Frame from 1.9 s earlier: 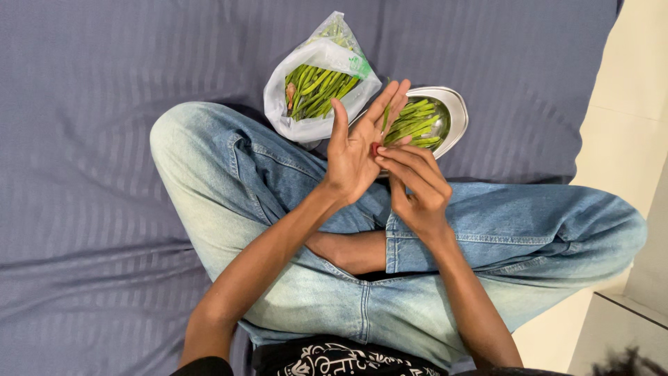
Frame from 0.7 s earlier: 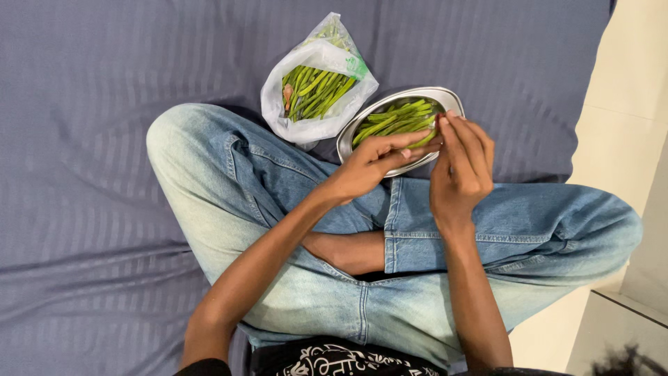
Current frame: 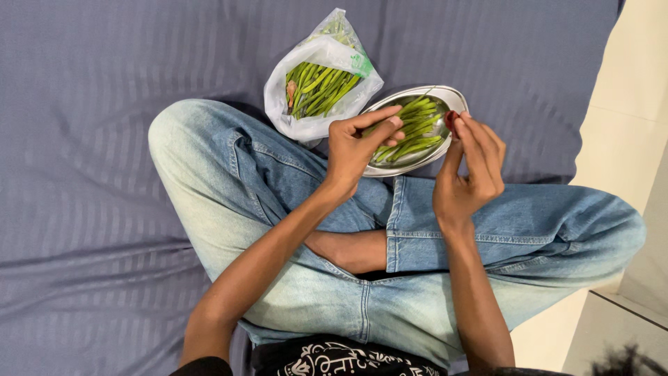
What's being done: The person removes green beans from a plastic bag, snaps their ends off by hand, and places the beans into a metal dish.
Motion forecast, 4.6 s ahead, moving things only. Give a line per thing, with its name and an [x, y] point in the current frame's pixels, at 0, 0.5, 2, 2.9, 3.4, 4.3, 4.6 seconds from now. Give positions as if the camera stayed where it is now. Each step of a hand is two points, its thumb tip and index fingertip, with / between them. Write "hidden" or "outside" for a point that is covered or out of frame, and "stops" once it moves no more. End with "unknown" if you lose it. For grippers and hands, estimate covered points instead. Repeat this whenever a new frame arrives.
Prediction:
small red peeler: [451, 121] [420, 124] [448, 119] hidden hidden [462, 135] [431, 126]
green bean: [378, 127] [399, 123] hidden hidden hidden hidden hidden
left hand: [393, 123]/[398, 107] [398, 128]/[402, 107] [384, 146]/[412, 102] [337, 111]/[307, 56] [309, 89]/[288, 63] [370, 110]/[380, 90] [376, 121]/[387, 105]
right hand: [458, 135]/[459, 118] [425, 139]/[423, 125] [449, 130]/[453, 114] [399, 157]/[386, 138] [418, 155]/[408, 124] [462, 144]/[475, 126] [432, 138]/[440, 119]

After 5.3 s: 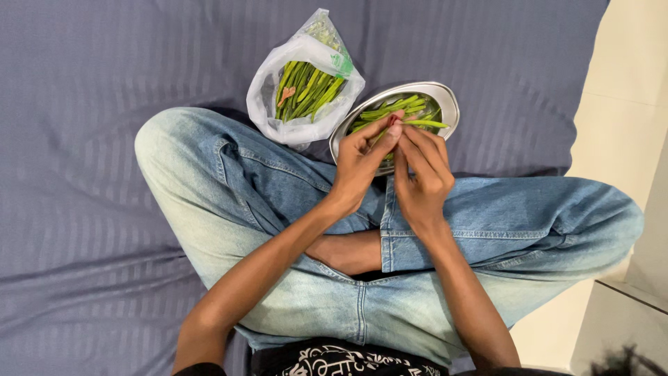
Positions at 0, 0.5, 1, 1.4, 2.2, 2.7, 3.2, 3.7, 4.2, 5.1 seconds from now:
small red peeler: [395, 122] [441, 116] [425, 118] [391, 123] [416, 118] [378, 131] [427, 119] [422, 120] [418, 121] [394, 130]
green bean: [417, 123] [393, 114] [399, 129] [408, 117] [392, 131] [402, 121] [401, 127] [397, 114] [401, 128] [384, 110]
left hand: [393, 131]/[402, 114] [376, 122]/[382, 113] [386, 134]/[395, 127] [383, 123]/[410, 113] [390, 129]/[406, 107] [365, 112]/[404, 105] [392, 127]/[412, 110] [369, 116]/[400, 100] [396, 132]/[415, 111] [371, 116]/[387, 99]
right hand: [397, 143]/[397, 126] [441, 128]/[446, 110] [427, 132]/[429, 114] [397, 144]/[392, 127] [420, 134]/[420, 116] [383, 154]/[378, 136] [435, 127]/[435, 110] [384, 156]/[379, 142] [428, 132]/[426, 117] [402, 142]/[399, 130]

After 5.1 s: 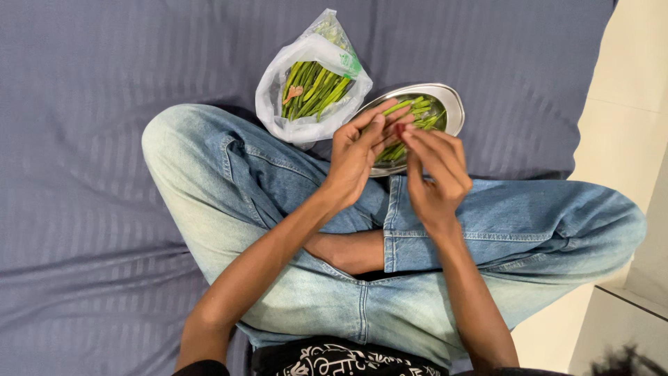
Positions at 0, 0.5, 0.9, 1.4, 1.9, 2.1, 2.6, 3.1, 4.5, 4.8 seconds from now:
small red peeler: [402, 131] [402, 123] [409, 123] [418, 123] [400, 128] [421, 116] [384, 132] [430, 126] [385, 143] [427, 124]
green bean: [391, 111] [411, 119] [393, 114] [400, 132] [419, 121] [400, 133] [408, 123] [400, 144] [410, 132] [401, 141]
left hand: [379, 117]/[395, 100] [391, 124]/[411, 111] [378, 117]/[397, 100] [389, 123]/[413, 115] [393, 132]/[424, 111] [394, 126]/[416, 115] [358, 112]/[417, 107] [358, 118]/[419, 125] [365, 124]/[417, 119] [366, 120]/[419, 122]
right hand: [410, 143]/[408, 130] [406, 146]/[403, 129] [376, 169]/[370, 155] [425, 137]/[425, 120] [403, 146]/[406, 131] [426, 127]/[428, 113] [386, 152]/[386, 139] [433, 139]/[435, 123] [389, 157]/[388, 143] [433, 133]/[434, 118]

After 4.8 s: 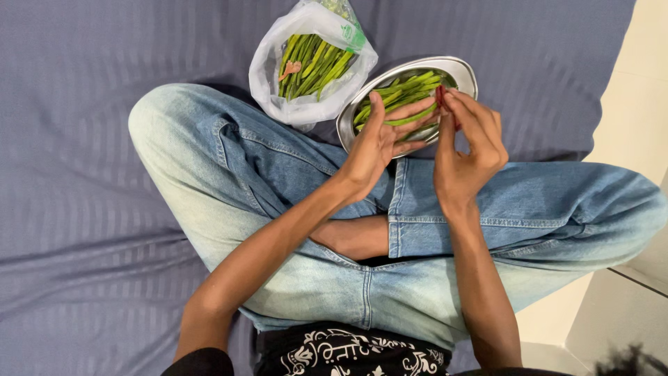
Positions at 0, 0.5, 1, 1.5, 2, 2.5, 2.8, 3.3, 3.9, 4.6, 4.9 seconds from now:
small red peeler: [440, 98] [396, 116] [421, 103] [432, 101] [395, 115] [449, 97] [430, 103] [464, 100] [455, 102] [449, 103] [448, 103]
green bean: [411, 117] [425, 108] [413, 114] [403, 115] [418, 108] [415, 117] [412, 115] [413, 113] hidden hidden hidden
left hand: [373, 94]/[431, 96] [371, 95]/[430, 94] [375, 93]/[429, 97] [363, 91]/[423, 95] [372, 96]/[429, 93] [376, 92]/[430, 95] [383, 95]/[431, 92] [403, 108]/[414, 92] [357, 97]/[375, 69] [342, 94]/[333, 51] [340, 81]/[342, 71]
right hand: [446, 108]/[448, 91] [402, 131]/[403, 116] [421, 122]/[422, 105] [436, 113]/[437, 97] [397, 133]/[396, 120] [444, 111]/[448, 94] [427, 120]/[430, 102] [461, 106]/[470, 91] [453, 107]/[463, 92] [448, 110]/[457, 95] [448, 109]/[456, 94]

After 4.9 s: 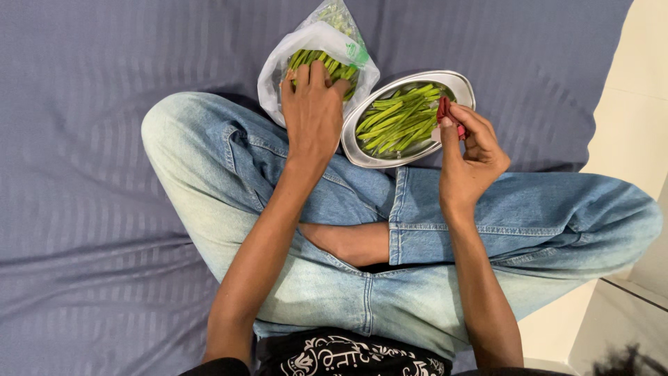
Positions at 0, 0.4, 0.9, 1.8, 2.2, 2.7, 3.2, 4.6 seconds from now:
small red peeler: [447, 114] [446, 115] [443, 116] [445, 119] [409, 121] [452, 116] [413, 116] hidden
green bean: hidden hidden hidden [419, 121] [430, 111] [423, 124] [430, 100] [419, 116]
left hand: [343, 93]/[344, 83] [333, 90]/[327, 82] [340, 90]/[329, 81] [408, 131]/[417, 106] [403, 127]/[412, 91] [403, 125]/[406, 83] [402, 118]/[402, 84] [398, 128]/[400, 100]
right hand: [446, 120]/[454, 105] [445, 121]/[453, 107] [442, 123]/[450, 109] [444, 129]/[456, 112] [412, 139]/[414, 124] [449, 122]/[456, 105] [415, 134]/[417, 119] [393, 152]/[392, 140]

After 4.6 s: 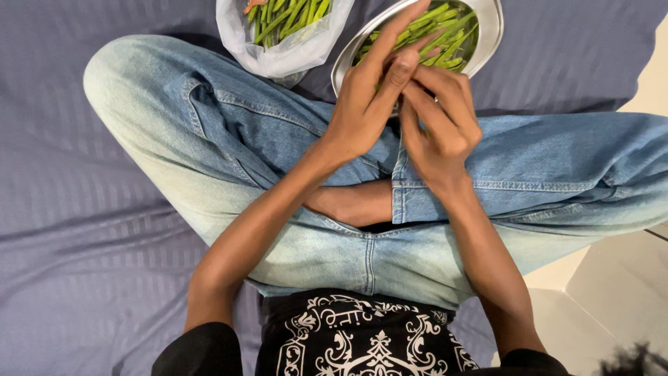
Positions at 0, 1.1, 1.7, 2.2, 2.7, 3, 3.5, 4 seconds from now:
small red peeler: hidden [478, 43] [439, 50] [449, 48] [458, 46] [469, 44] [484, 40] [429, 56]
green bean: [441, 39] [436, 60] [454, 42] [447, 51] [438, 49] [443, 44] [442, 61] [451, 43]
left hand: [411, 58]/[417, 15] [424, 69]/[425, 15] [420, 66]/[419, 13] [413, 55]/[419, 12] [415, 65]/[419, 10] [407, 55]/[419, 17] [425, 78]/[432, 21] [408, 82]/[423, 20]
right hand: [404, 91]/[403, 76] [473, 53]/[479, 32] [443, 71]/[442, 49] [398, 101]/[399, 83] [456, 57]/[461, 35] [404, 91]/[403, 78] [485, 47]/[492, 25] [436, 74]/[434, 55]

